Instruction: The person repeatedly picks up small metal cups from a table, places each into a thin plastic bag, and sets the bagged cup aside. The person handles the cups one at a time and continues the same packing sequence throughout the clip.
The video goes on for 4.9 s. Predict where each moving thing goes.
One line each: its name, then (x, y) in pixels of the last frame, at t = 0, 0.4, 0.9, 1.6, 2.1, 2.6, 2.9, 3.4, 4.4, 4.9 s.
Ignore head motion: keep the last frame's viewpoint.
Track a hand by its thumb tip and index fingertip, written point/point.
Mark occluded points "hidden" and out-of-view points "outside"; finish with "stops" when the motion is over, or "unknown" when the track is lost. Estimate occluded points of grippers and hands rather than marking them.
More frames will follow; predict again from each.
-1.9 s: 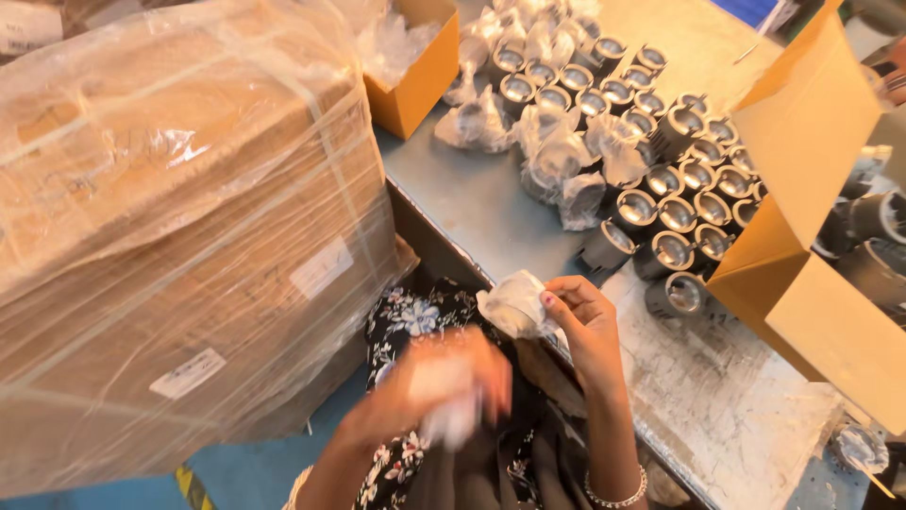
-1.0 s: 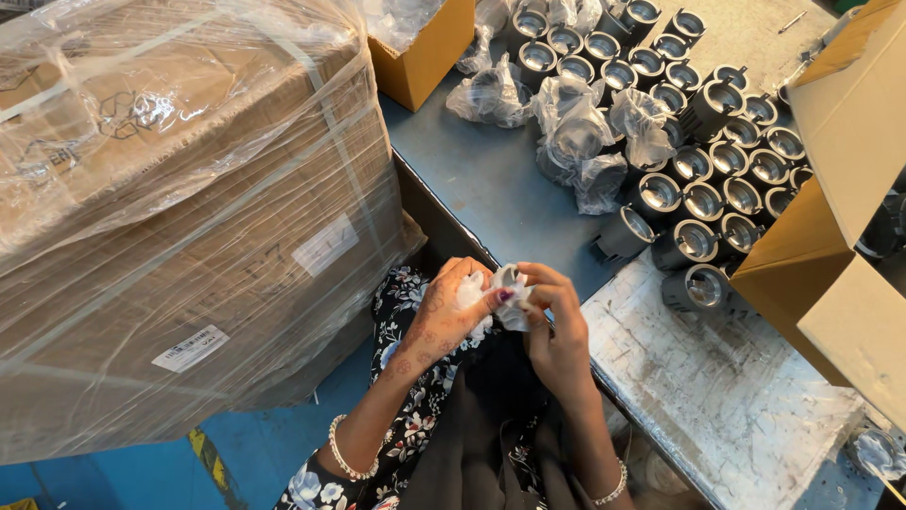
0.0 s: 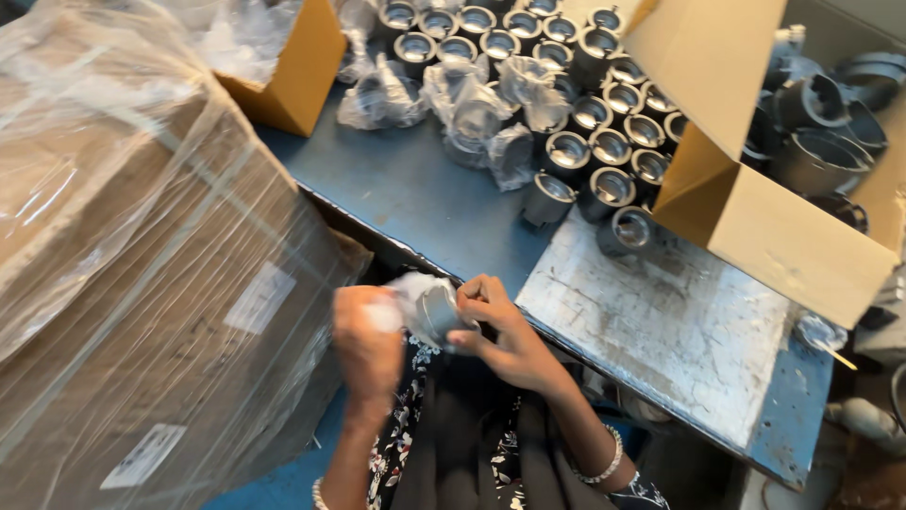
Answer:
grey metal cup: (440, 312) (603, 251) (891, 36) hidden hidden hidden hidden hidden hidden hidden
grey metal cup: (511, 156) (511, 156) (511, 156) (511, 152) (465, 252) (456, 292) (452, 291) (452, 287) (453, 300) (445, 307)
bunch of thin plastic bags: (385, 315) (418, 344) (552, 370) (398, 348) (398, 318) (419, 305) (427, 293) (435, 289) (418, 320) (408, 317)
left hand: (386, 297)/(381, 295) (398, 327)/(403, 322) (548, 369)/(542, 361) (392, 324)/(403, 302) (416, 292)/(406, 287) (450, 298)/(425, 297) (451, 288)/(422, 282) (449, 290)/(428, 284) (437, 317)/(424, 307) (423, 318)/(407, 309)
right hand: (450, 342)/(452, 320) (633, 283)/(606, 275) outside/(896, 63) (488, 161)/(528, 154) (508, 240)/(487, 224) (466, 290)/(460, 275) (453, 297)/(460, 278) (447, 299)/(458, 281) (453, 290)/(458, 278) (438, 300)/(448, 286)

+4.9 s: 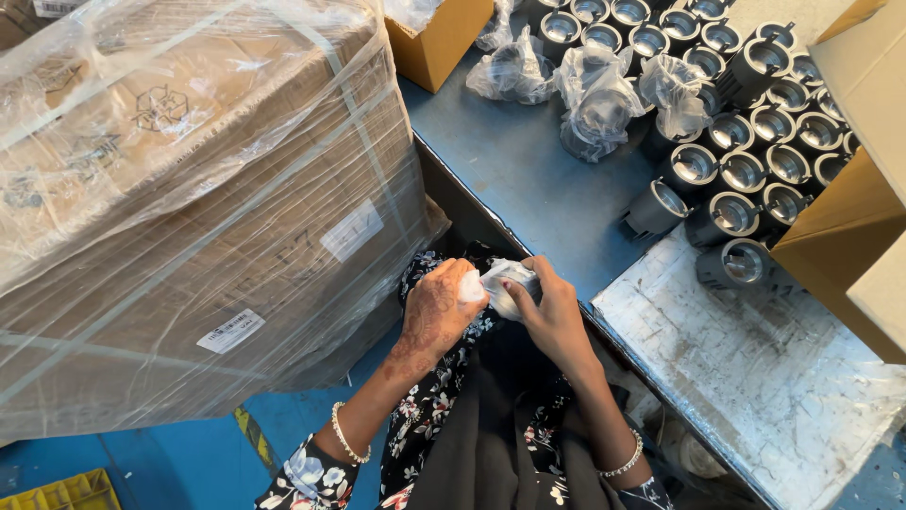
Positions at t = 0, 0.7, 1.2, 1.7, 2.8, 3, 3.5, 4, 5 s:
grey metal cup: (511, 288) (515, 291) (516, 281) (572, 255) (621, 266) (662, 271) (631, 316) outside hidden
bunch of thin plastic bags: (471, 288) (459, 311) (462, 294) (529, 262) (562, 288) (515, 284) (482, 269) (430, 305) (433, 352)
left hand: (486, 292)/(473, 279) (483, 304)/(480, 286) (489, 282)/(485, 273) (551, 248)/(547, 248) (582, 290)/(577, 268) (540, 271)/(541, 265) (474, 245)/(487, 234) (400, 267)/(403, 269) (436, 288)/(448, 281)
right hand: (506, 280)/(518, 270) (513, 288)/(516, 282) (518, 275)/(529, 257) (561, 273)/(573, 252) (615, 269)/(603, 264) (680, 274)/(654, 266) (644, 312)/(614, 309) outside (612, 108)/(622, 98)

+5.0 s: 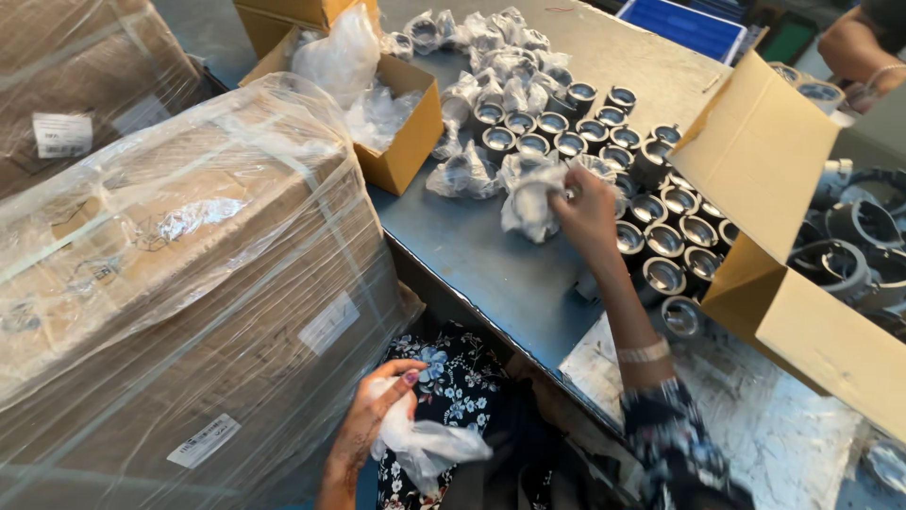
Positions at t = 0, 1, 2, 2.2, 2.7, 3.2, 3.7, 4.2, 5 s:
grey metal cup: (538, 195) (509, 397) (518, 442) (510, 429) (520, 372) (517, 362) (529, 372) (879, 313) hidden
bunch of thin plastic bags: (416, 439) (455, 462) (464, 471) (460, 456) (491, 445) (521, 445) (505, 421) (450, 399) (427, 410)
left hand: (414, 371)/(426, 363) (485, 409)/(491, 419) (487, 424)/(503, 423) (469, 400)/(475, 402) (509, 421)/(484, 412) (528, 400)/(518, 397) (513, 403)/(518, 373) (431, 385)/(437, 393) (407, 392)/(419, 377)
right hand: (553, 195)/(560, 186) (507, 399)/(498, 384) (520, 449)/(498, 403) (514, 454)/(491, 403) (526, 366)/(521, 355) (517, 356)/(515, 345) (552, 350)/(536, 359) (900, 361)/(868, 343) (841, 123)/(828, 97)

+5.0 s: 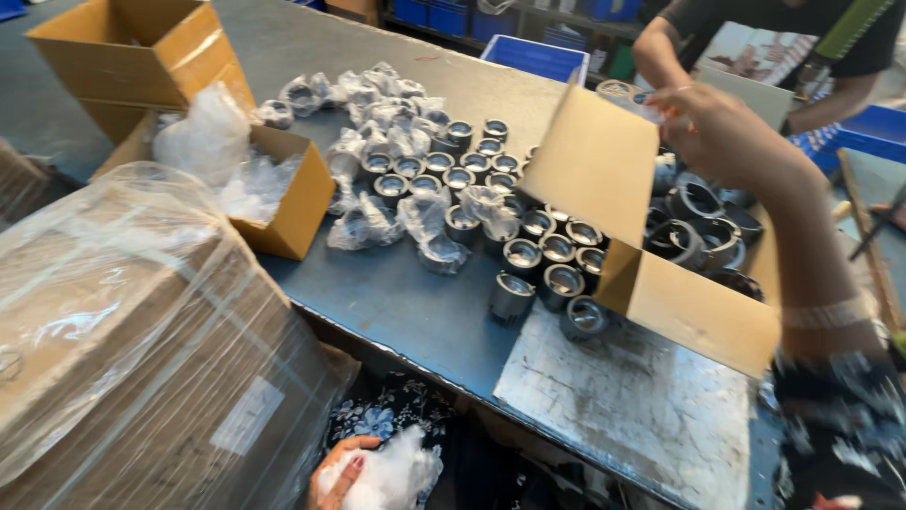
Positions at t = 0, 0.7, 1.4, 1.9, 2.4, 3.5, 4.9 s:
grey metal cup: (442, 254) (430, 277) (445, 425) (458, 471) (587, 321) (682, 314) hidden
grey metal cup: (423, 214) (423, 214) (423, 214) (423, 214) (423, 214) (423, 214) (419, 261)
bunch of thin plastic bags: (386, 473) (364, 475) (414, 499) outside (353, 447) (351, 466) (364, 496)
left hand: (361, 460)/(371, 440) (345, 454)/(345, 414) (413, 459)/(433, 447) (418, 500)/(447, 487) (350, 463)/(368, 448) (301, 438)/(317, 443) (329, 448)/(336, 441)
right hand: (667, 122)/(653, 103) (430, 290)/(431, 281) (490, 410)/(445, 397) (509, 483)/(455, 466) (577, 342)/(603, 352) (706, 365)/(683, 344) (425, 278)/(422, 269)

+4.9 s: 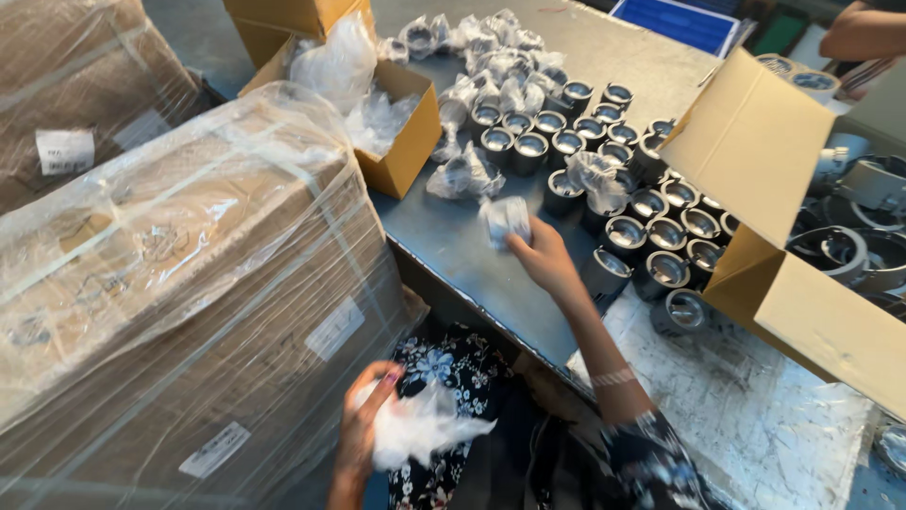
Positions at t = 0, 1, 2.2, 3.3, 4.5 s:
grey metal cup: (507, 221) (487, 360) (562, 390) hidden hidden
grey metal cup: (454, 178) (454, 178) (454, 178) (454, 178) (487, 345)
bunch of thin plastic bags: (418, 425) (475, 423) (443, 387) (434, 388) (469, 383)
left hand: (394, 375)/(400, 371) (485, 379)/(476, 371) (427, 381)/(426, 380) (416, 385)/(416, 381) (468, 352)/(457, 354)
right hand: (506, 240)/(504, 231) (509, 369)/(507, 342) (597, 395)/(574, 381) (531, 231)/(532, 201) (506, 362)/(499, 334)

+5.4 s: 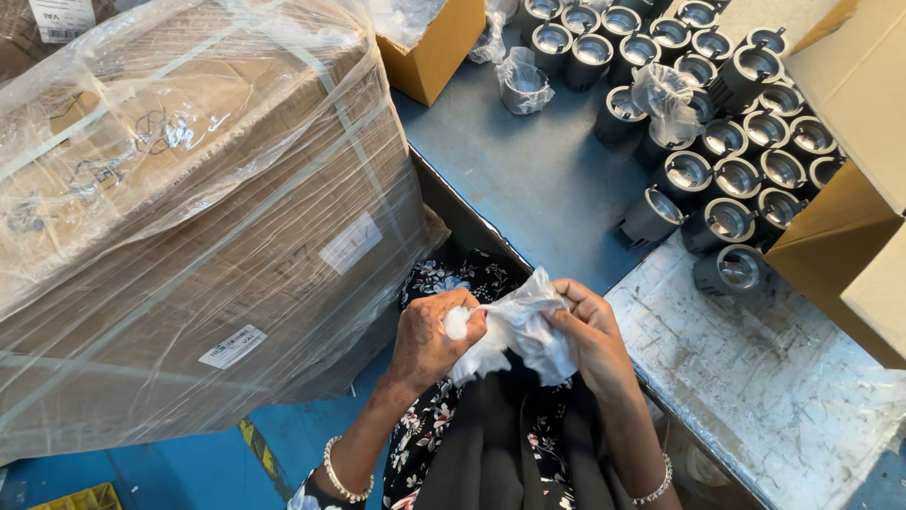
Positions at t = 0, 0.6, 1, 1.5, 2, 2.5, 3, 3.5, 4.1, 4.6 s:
grey metal cup: (539, 315) (510, 297) (506, 293) (505, 298) (500, 305) (481, 304) (502, 318) (795, 284) outside hidden
bunch of thin plastic bags: (477, 344) (477, 353) (473, 346) (479, 360) (477, 368) (467, 344) (443, 331) (379, 309) (404, 318) (410, 326)
left hand: (483, 315)/(472, 317) (495, 314)/(476, 318) (489, 306)/(471, 311) (489, 324)/(476, 311) (479, 330)/(479, 321) (455, 316)/(460, 320) (429, 315)/(430, 313) (331, 304)/(335, 295) (366, 310)/(376, 303) (375, 323)/(390, 294)
right hand: (548, 302)/(538, 296) (518, 298)/(517, 293) (504, 307)/(512, 300) (508, 303)/(516, 292) (508, 309)/(515, 289) (513, 304)/(513, 295) (494, 318)/(496, 294) (812, 337)/(839, 312) outside (712, 274)/(729, 238)

